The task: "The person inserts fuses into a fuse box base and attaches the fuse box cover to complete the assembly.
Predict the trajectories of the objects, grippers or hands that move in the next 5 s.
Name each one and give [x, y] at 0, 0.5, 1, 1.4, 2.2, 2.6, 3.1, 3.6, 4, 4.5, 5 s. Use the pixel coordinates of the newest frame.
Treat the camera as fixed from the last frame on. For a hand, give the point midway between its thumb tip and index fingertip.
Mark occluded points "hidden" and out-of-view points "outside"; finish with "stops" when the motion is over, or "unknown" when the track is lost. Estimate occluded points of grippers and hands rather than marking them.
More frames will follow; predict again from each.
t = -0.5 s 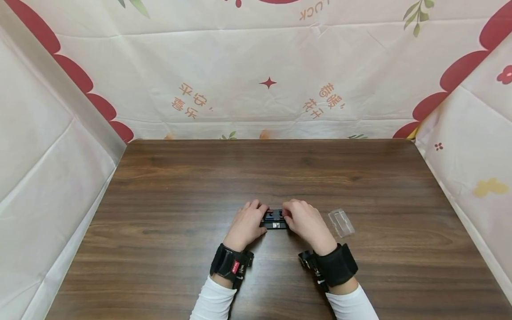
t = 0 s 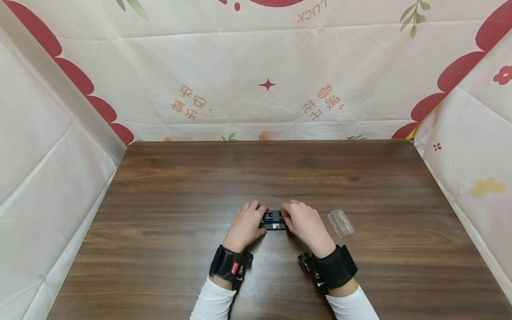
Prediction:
clear plastic fuse box cover: [341, 223] [340, 222] [339, 221] [339, 220] [321, 219] [310, 219] [303, 214] [287, 213] [282, 214] [278, 214] [277, 214]
left hand: [275, 220] [275, 220] [275, 220] [273, 220] [274, 221] [274, 220] [280, 215] [290, 212] [286, 213] [282, 213] [281, 214]
right hand: [294, 219] [316, 217] [349, 220] [347, 220] [333, 220] [322, 220] [313, 215] [299, 215] [290, 214] [285, 213] [285, 213]

